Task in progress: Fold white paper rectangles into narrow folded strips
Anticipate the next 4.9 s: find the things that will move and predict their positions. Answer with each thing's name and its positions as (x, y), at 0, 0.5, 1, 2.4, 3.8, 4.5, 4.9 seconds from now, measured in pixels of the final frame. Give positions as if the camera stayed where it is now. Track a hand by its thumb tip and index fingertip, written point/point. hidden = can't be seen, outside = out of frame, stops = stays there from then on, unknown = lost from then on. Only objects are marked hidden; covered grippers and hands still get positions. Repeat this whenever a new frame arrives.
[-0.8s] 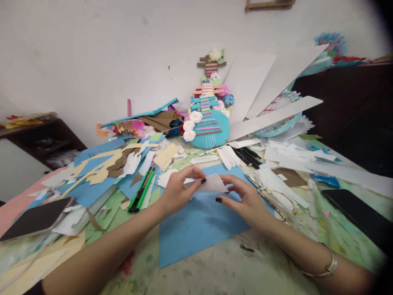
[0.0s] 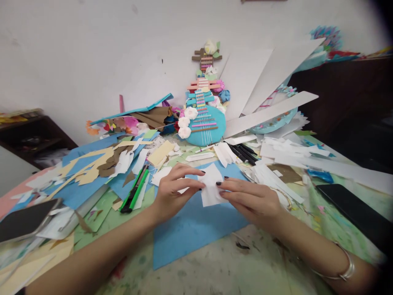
left hand: (200, 184)/(207, 187) (212, 227)/(216, 210) (209, 208)/(215, 213) (212, 206)/(214, 205) (211, 226)/(219, 216) (212, 225)/(218, 217) (221, 243)/(222, 216)
right hand: (231, 198)/(220, 199) (227, 203)/(220, 205) (228, 207)/(223, 212) (222, 206)/(218, 210) (224, 204)/(224, 205) (222, 205)/(221, 205) (221, 204)/(221, 204)

